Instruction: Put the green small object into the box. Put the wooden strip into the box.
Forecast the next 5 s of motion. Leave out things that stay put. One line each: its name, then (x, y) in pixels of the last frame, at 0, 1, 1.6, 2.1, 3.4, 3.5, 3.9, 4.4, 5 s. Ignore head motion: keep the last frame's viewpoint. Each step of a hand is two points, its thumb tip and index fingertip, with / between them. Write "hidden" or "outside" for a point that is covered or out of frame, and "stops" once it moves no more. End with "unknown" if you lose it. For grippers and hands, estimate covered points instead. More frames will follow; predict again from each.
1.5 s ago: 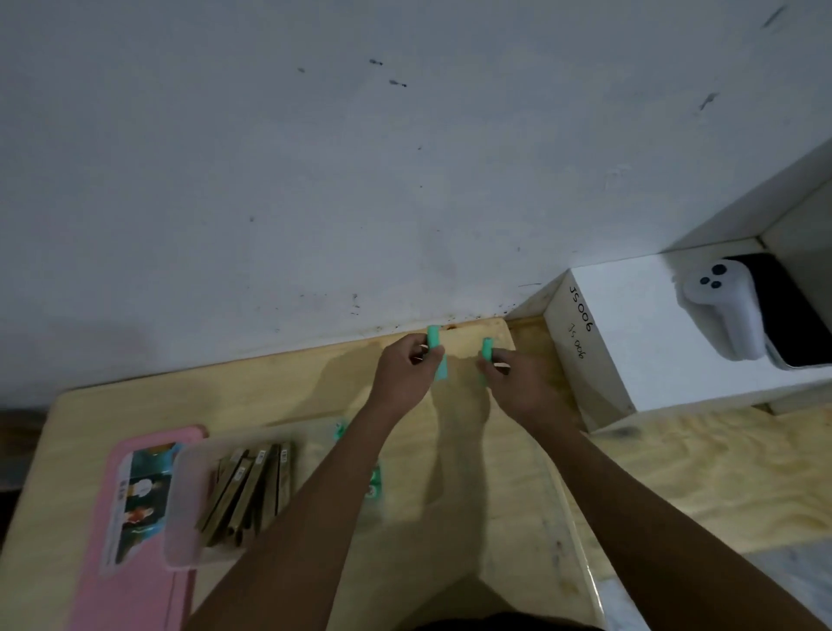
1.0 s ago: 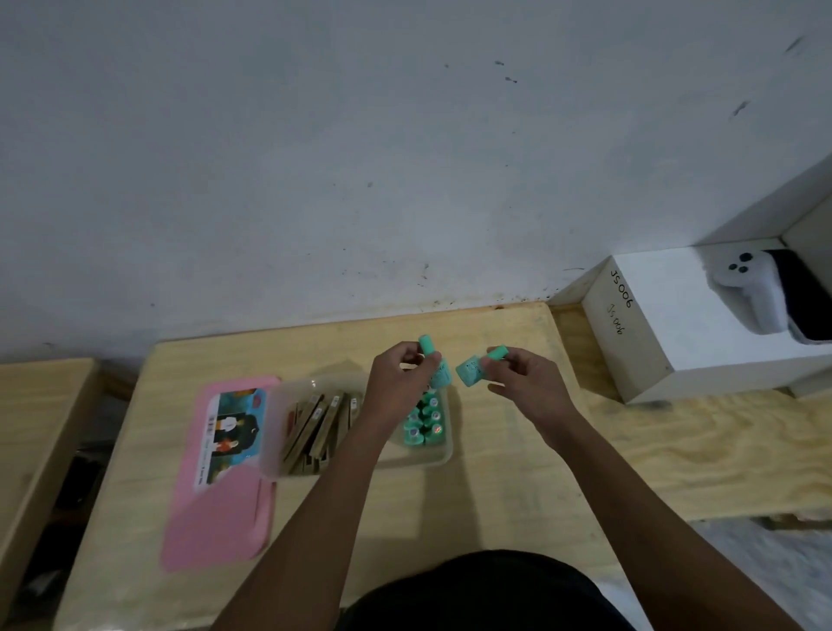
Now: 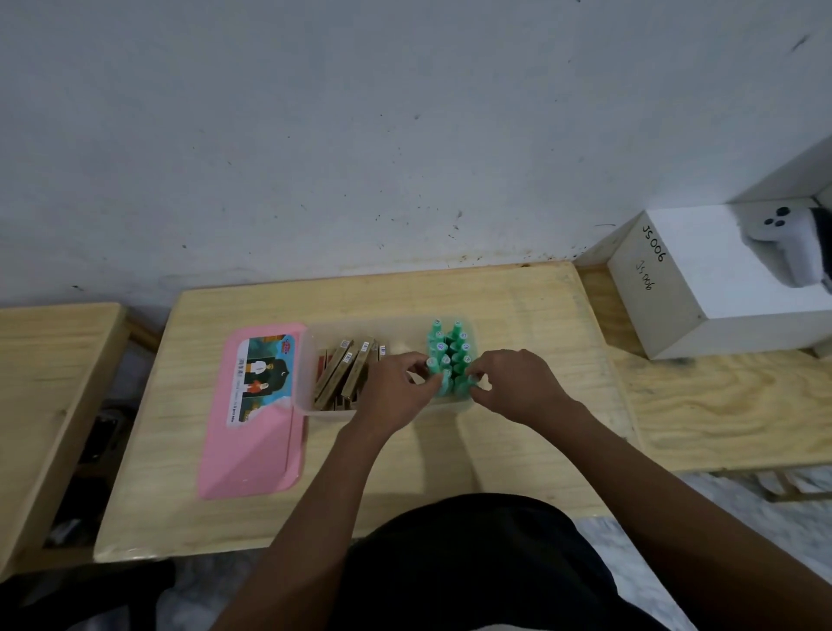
small green bottle: (438, 376) (444, 387) (447, 387) (446, 388) (441, 394) stops
wooden strip with red and black label: hidden hidden hidden hidden hidden hidden (326, 370) (331, 357) (309, 379)
left hand: (442, 374)/(440, 368) (445, 393)/(447, 389) (451, 394)/(449, 387) (451, 393)/(450, 386) (299, 372)/(301, 386) (300, 370)/(301, 381) (303, 370)/(307, 378) stops
right hand: (470, 380)/(466, 369) (467, 376)/(465, 374) (467, 380)/(470, 379) (466, 380)/(466, 372) (329, 362)/(334, 373) (322, 363)/(329, 373) (329, 364)/(339, 347) (337, 349)/(346, 345) (314, 375)/(318, 382)

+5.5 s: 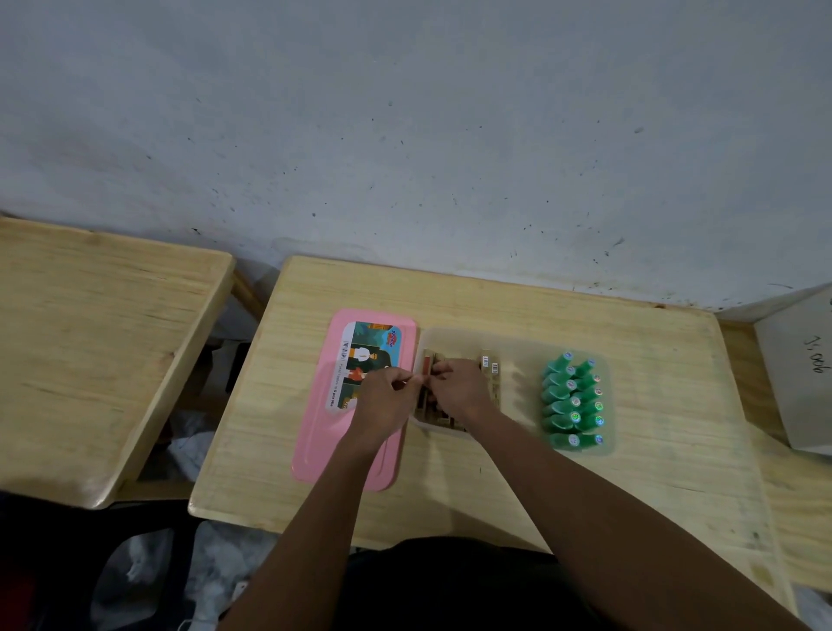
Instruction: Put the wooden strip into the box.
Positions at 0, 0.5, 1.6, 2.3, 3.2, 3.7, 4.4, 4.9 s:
wooden strip with red and black label: hidden (473, 392) (471, 374) (447, 389) stops
right hand: (428, 377)/(425, 381) (470, 383)/(470, 384) (480, 367)/(463, 376) (450, 377)/(442, 390) (462, 384)/(476, 390) (451, 381)/(455, 403) (475, 378)/(476, 394) (479, 388)/(482, 391)

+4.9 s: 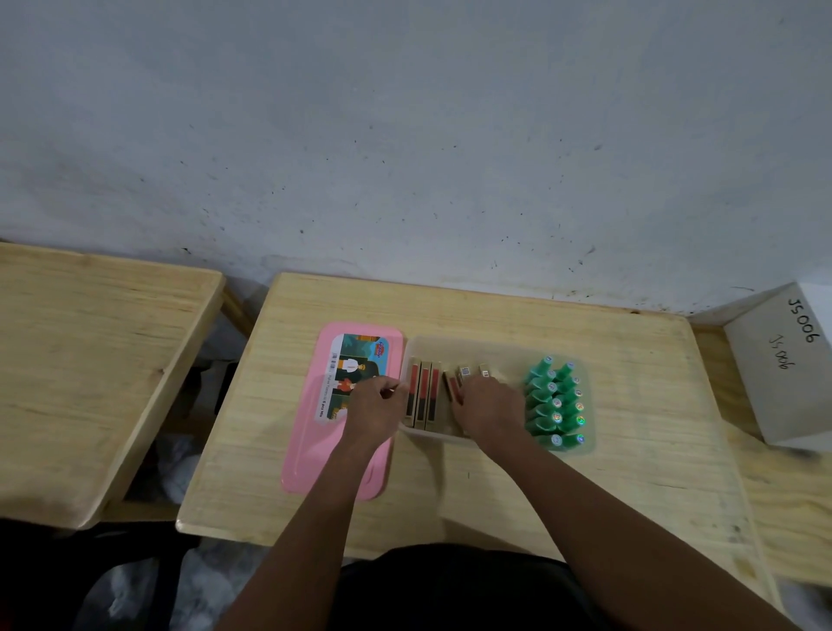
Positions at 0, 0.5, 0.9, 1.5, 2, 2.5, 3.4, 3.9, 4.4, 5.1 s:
wooden strip with red and black label: (465, 380) (465, 381) (464, 384) (470, 375) (459, 382) (473, 386) (458, 390) (444, 395) stops
right hand: (465, 393)/(468, 396) (465, 380)/(466, 390) (462, 395)/(483, 398) (466, 397)/(485, 388) (466, 398)/(479, 399) (483, 379)/(469, 390) (462, 385)/(454, 397) (440, 392)/(444, 404) (484, 380)/(487, 373) (470, 387)/(480, 380)

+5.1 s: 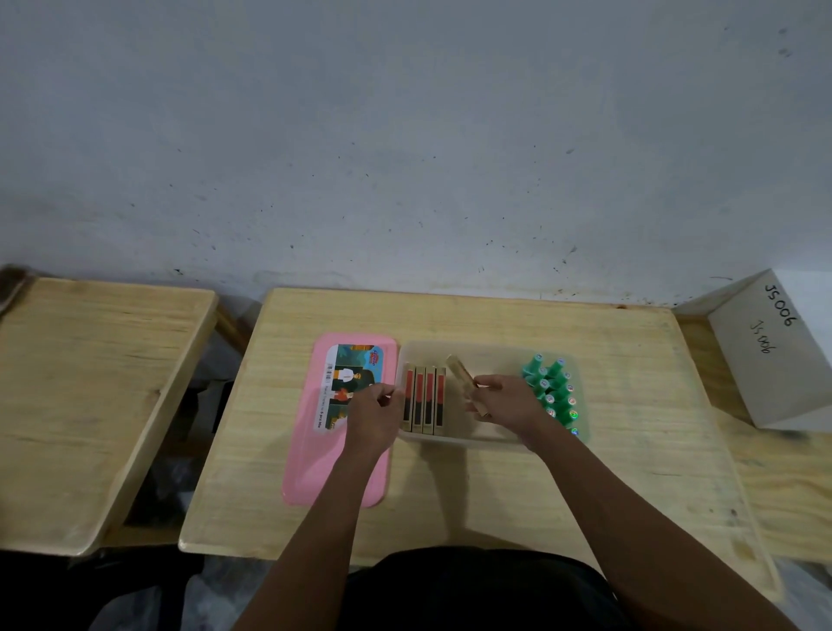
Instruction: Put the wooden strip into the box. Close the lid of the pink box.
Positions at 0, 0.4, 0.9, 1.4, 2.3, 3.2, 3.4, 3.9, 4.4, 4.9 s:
pink lid with picture label: (342, 418) (342, 418) (342, 418) (342, 418) (353, 401) (476, 383) (504, 391) (501, 404) (496, 398) (494, 396)
wooden strip with red and black label: (464, 380) (454, 388) (451, 402) (449, 400) (449, 400) hidden hidden hidden hidden hidden
left hand: (399, 387)/(401, 393) (395, 388)/(398, 393) (400, 389)/(402, 394) (379, 389)/(349, 386) (306, 390)/(307, 402) (364, 345)/(364, 338) (394, 369)/(399, 366) (398, 402)/(393, 413) (401, 396)/(396, 407) (401, 387)/(398, 372)
right hand: (465, 390)/(475, 383) (458, 406)/(456, 417) (457, 412)/(466, 427) (433, 424)/(438, 416) (429, 448)/(430, 442) (546, 378)/(531, 368) (567, 363)/(576, 351) (550, 359)/(567, 348) (552, 355)/(569, 344) (560, 356)/(568, 347)

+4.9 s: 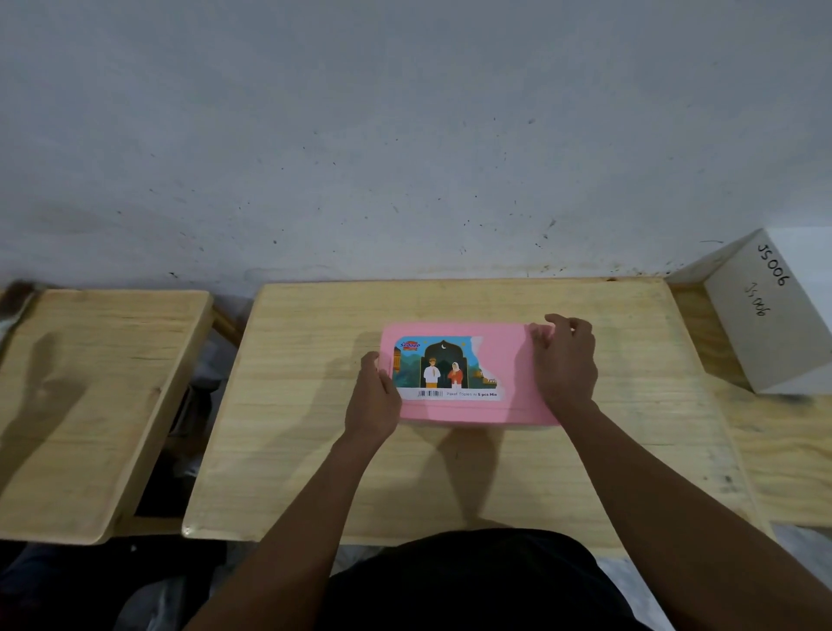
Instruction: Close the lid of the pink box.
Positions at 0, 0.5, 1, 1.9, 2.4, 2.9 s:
pink lid with picture label: (476, 373) (475, 375) (473, 376) (472, 374) (484, 306) (481, 295)
clear plastic box: (476, 392) hidden hidden (472, 384) (485, 311) (482, 297)
left hand: (382, 370)/(380, 356) (412, 352)/(398, 323) (416, 357)/(409, 322) (387, 354)/(396, 383) (406, 291)/(415, 319) (406, 280)/(417, 304)
right hand: (540, 329)/(549, 321) (522, 339)/(522, 323) (520, 343)/(528, 319) (560, 361)/(554, 344) (561, 296)/(564, 275) (555, 278)/(560, 266)

